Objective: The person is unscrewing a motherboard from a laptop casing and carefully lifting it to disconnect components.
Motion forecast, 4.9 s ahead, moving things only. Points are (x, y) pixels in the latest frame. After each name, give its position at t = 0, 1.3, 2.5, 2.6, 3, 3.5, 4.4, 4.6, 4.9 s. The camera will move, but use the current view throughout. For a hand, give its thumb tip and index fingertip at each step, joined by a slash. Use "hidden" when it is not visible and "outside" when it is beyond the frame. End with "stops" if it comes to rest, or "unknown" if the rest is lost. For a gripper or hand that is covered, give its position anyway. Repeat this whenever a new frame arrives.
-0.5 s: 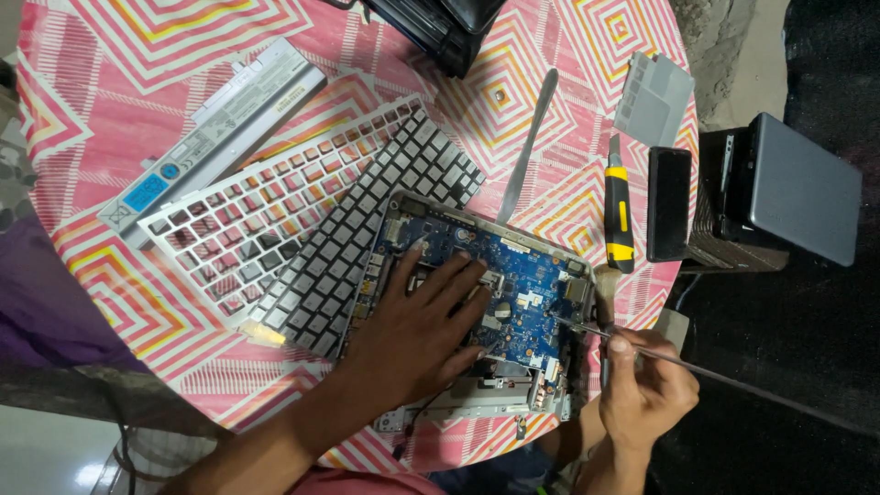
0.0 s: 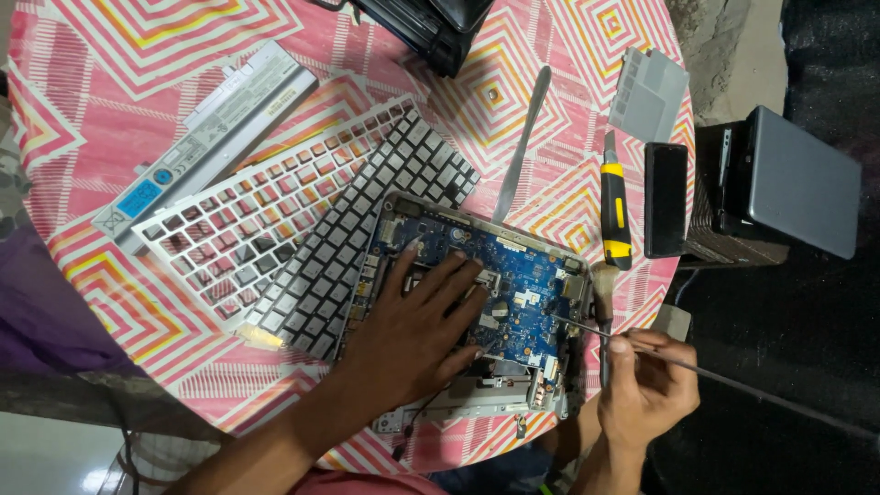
long screwdriver with blue and white handle: (736, 384) (732, 371) (731, 377) (733, 372) (744, 369) (735, 480) (689, 420) (685, 417) (678, 414)
left hand: (480, 347)/(484, 291) (479, 347)/(485, 290) (480, 346)/(484, 291) (479, 347)/(484, 290) (482, 350)/(484, 293) (507, 374)/(513, 324) (545, 428)/(537, 403) stops
right hand: (621, 338)/(638, 346) (617, 335)/(620, 331) (608, 332)/(615, 333) (608, 334)/(610, 326) (609, 326)/(612, 333) (625, 393)/(615, 404) (598, 404)/(578, 416) (589, 403)/(581, 415) (578, 400)/(578, 412)

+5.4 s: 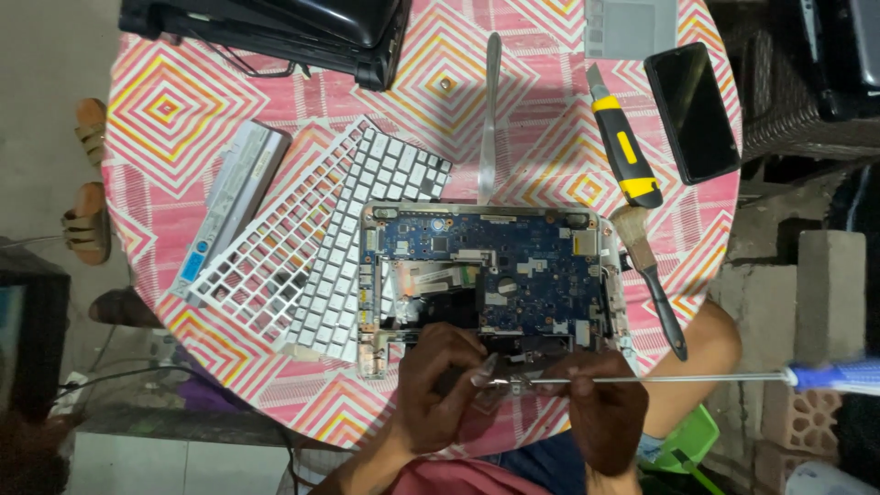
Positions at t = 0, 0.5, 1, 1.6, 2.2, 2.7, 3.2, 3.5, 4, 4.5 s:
long screwdriver with blue and white handle: (701, 378) (604, 422) (608, 436) (667, 421) (647, 422) (649, 436) (660, 439) (664, 426) (673, 427) (693, 421)
left hand: (480, 365)/(481, 372) (421, 347)/(436, 357) (431, 349)/(447, 349) (406, 336)/(451, 326) (434, 354)/(458, 332) (438, 372)/(471, 332) (436, 391)/(475, 333) (479, 389)/(475, 335) (471, 396)/(464, 329) (461, 379)/(501, 338)
right hand: (580, 378)/(568, 375) (555, 399)/(532, 384) (551, 408)/(542, 391) (589, 392)/(566, 374) (565, 387)/(562, 374) (574, 400)/(566, 377) (582, 395)/(576, 374) (592, 387)/(577, 384) (596, 390)/(589, 382) (590, 383)/(580, 376)

